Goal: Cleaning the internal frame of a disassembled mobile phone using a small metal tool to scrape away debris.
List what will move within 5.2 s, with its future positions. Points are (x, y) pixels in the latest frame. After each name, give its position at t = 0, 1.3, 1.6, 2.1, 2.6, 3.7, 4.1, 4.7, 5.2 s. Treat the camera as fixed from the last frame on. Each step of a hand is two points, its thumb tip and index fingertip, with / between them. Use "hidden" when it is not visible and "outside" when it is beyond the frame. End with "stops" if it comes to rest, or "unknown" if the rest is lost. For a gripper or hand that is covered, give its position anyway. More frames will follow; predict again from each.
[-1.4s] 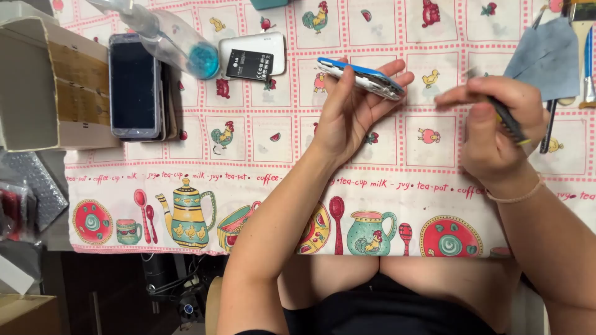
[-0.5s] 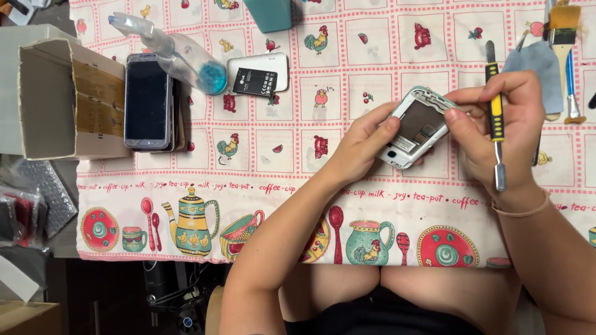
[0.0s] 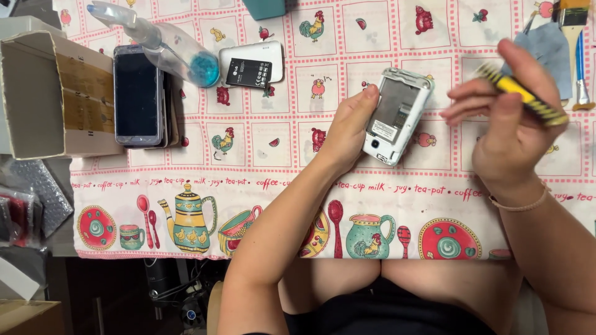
yellow and black metal pry tool: (521, 94) (487, 120) (485, 121) (485, 132) (484, 131) (475, 130) (481, 125) (461, 125) (467, 121)
blue phone body with screen frame: (398, 117) (389, 106) (387, 106) (383, 100) (383, 100) (384, 99) (375, 83) (365, 62) (362, 61)
white plastic phone midframe: (398, 117) (389, 106) (387, 106) (382, 100) (382, 100) (382, 99) (374, 83) (365, 63) (362, 61)
left hand: (374, 88)/(395, 109) (364, 80)/(396, 93) (362, 79)/(395, 97) (354, 76)/(392, 92) (354, 76)/(390, 89) (351, 76)/(384, 88) (335, 75)/(375, 69) (345, 75)/(354, 52) (343, 76)/(354, 52)
right hand: (510, 92)/(508, 45) (449, 104)/(446, 103) (448, 107)/(443, 106) (453, 120)/(442, 120) (455, 119)/(441, 120) (425, 122)/(424, 123) (445, 114)/(436, 114) (420, 112)/(417, 100) (428, 111)/(417, 102)

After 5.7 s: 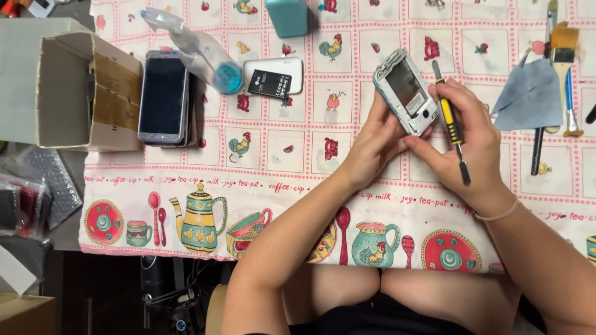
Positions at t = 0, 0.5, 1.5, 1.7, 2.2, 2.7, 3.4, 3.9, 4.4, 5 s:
yellow and black metal pry tool: (450, 121) (458, 127) (471, 96) (372, 96) (313, 105) (474, 105) (436, 149) (415, 161) (401, 164) (456, 141)
blue phone body with screen frame: (404, 95) (397, 105) (293, 81) (242, 79) (237, 78) (415, 98) (357, 102) (345, 97) (340, 97) (373, 109)
white plastic phone midframe: (407, 93) (404, 100) (428, 75) (327, 90) (282, 86) (271, 81) stops
teal phone circuit board: hidden hidden (293, 81) (244, 79) (238, 75) (415, 96) (357, 101) (345, 96) (339, 95) (373, 107)
left hand: (397, 117)/(396, 74) (404, 122)/(387, 70) (243, 85)/(298, 39) (194, 92)/(223, 48) (228, 112)/(214, 70) (374, 115)/(382, 63) (320, 85)/(373, 64) (303, 84)/(361, 58) (300, 85)/(353, 59) (340, 83)/(379, 88)
right hand: (408, 135)/(438, 90) (419, 138)/(440, 101) (448, 108)/(460, 80) (344, 102)/(347, 76) (293, 84)/(279, 69) (431, 99)/(441, 78) (435, 143)/(421, 120) (401, 153)/(393, 140) (392, 156)/(387, 144) (439, 134)/(432, 123)

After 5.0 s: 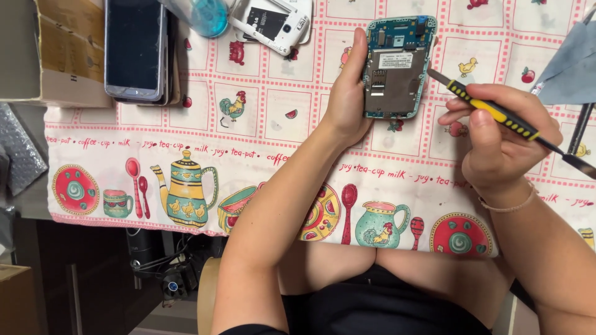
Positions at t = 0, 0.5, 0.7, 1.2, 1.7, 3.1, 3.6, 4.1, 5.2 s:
yellow and black metal pry tool: (500, 115) (516, 92) (517, 92) (518, 103) (523, 75) (436, 147) (420, 154) (407, 146) (459, 154)
blue phone body with screen frame: (399, 68) (403, 75) (405, 78) (408, 78) (412, 86) (381, 75) (379, 76) (380, 74) (404, 78)
teal phone circuit board: (399, 66) (403, 73) (405, 76) (408, 76) (412, 85) (381, 74) (379, 75) (381, 72) (410, 76)
left hand: (360, 31)/(410, 41) (368, 37)/(434, 63) (373, 37)/(437, 65) (376, 39)/(435, 71) (395, 43)/(436, 84) (348, 55)/(420, 37) (343, 67)/(390, 40) (333, 59)/(388, 37) (418, 96)/(418, 30)
right hand: (481, 106)/(471, 90) (494, 84)/(479, 80) (498, 85)/(487, 80) (507, 95)/(503, 85) (507, 67)/(502, 67) (425, 137)/(415, 122) (408, 142)/(399, 128) (403, 142)/(393, 120) (454, 132)/(430, 116)

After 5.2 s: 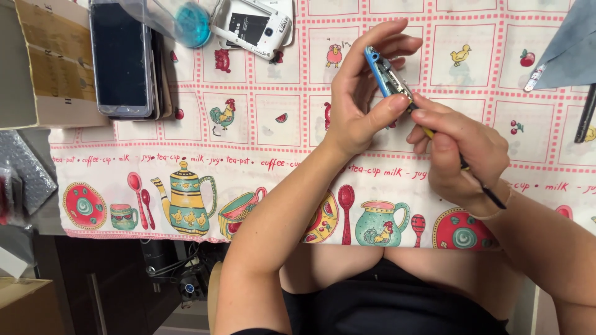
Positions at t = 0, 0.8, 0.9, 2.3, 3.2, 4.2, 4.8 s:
yellow and black metal pry tool: (452, 154) (438, 153) (435, 151) (424, 150) (452, 119) (443, 94) (418, 111)
blue phone body with screen frame: (387, 79) (337, 73) (339, 73) (341, 72) (347, 66) (347, 68) (373, 82)
teal phone circuit board: (393, 77) (336, 72) (338, 72) (339, 71) (347, 64) (347, 66) (372, 81)
left hand: (402, 98)/(399, 27) (284, 50)/(345, 34) (287, 51)/(347, 35) (289, 49)/(356, 31) (296, 20)/(380, 45) (292, 31)/(369, 43) (324, 41)/(395, 56)
right hand: (445, 132)/(420, 115) (414, 143)/(406, 138) (410, 142)/(402, 135) (401, 134)/(395, 128) (417, 113)/(420, 102) (422, 116)/(426, 103) (387, 127)/(397, 116)

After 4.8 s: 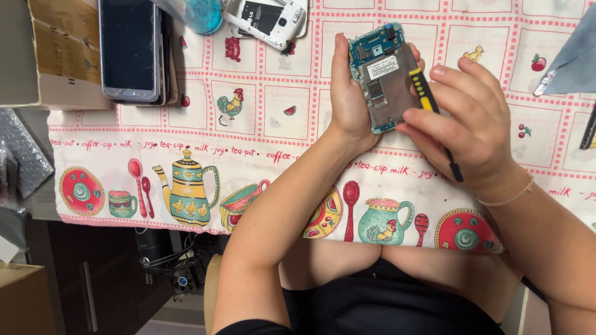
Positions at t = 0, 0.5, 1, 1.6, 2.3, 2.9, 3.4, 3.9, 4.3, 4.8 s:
yellow and black metal pry tool: (431, 108) (419, 116) (436, 109) (420, 128) (515, 75) (495, 91) (489, 123) (475, 130) (452, 136) (470, 132)
blue phone body with screen frame: (386, 78) (386, 79) (383, 85) (377, 81) (387, 73) (383, 69) stops
teal phone circuit board: (385, 76) (386, 77) (392, 79) (392, 81) (448, 53) (384, 66) stops
left hand: (339, 34)/(410, 52) (337, 36)/(412, 57) (341, 61)/(400, 56) (337, 65)/(399, 51) (343, 28)/(415, 27) (326, 26)/(420, 37) (364, 34)/(415, 38) (369, 37)/(416, 43) (364, 33)/(409, 41) (362, 33)/(414, 44)
right hand: (398, 123)/(410, 113) (403, 132)/(403, 126) (415, 122)/(421, 127) (404, 129)/(419, 139) (476, 68)/(517, 71) (479, 102)/(505, 57) (459, 102)/(472, 97) (442, 106)/(451, 101) (417, 110)/(436, 109) (442, 104)/(462, 104)

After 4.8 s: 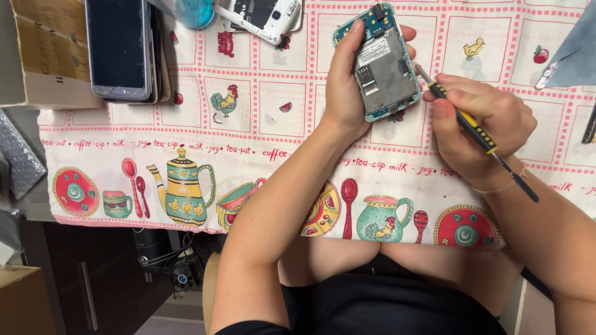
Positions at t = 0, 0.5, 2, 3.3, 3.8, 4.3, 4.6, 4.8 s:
yellow and black metal pry tool: (470, 126) (476, 110) (469, 117) (532, 87) (446, 21) outside outside outside
blue phone body with screen frame: (378, 62) (378, 63) (399, 67) (408, 157) (455, 236) (289, 69) (295, 49) (346, 48)
teal phone circuit board: (381, 61) (381, 61) (417, 62) (465, 37) (348, 15) outside stops
left hand: (358, 23)/(412, 34) (359, 22)/(411, 33) (430, 86)/(392, 43) (433, 218)/(416, 110) (453, 260)/(481, 200) (255, 87)/(319, 11) (219, 41)/outside (283, 12)/outside
right hand: (441, 97)/(462, 97) (443, 85)/(459, 85) (418, 101)/(434, 81) (487, 54)/(503, 44) (381, 14)/outside outside outside outside

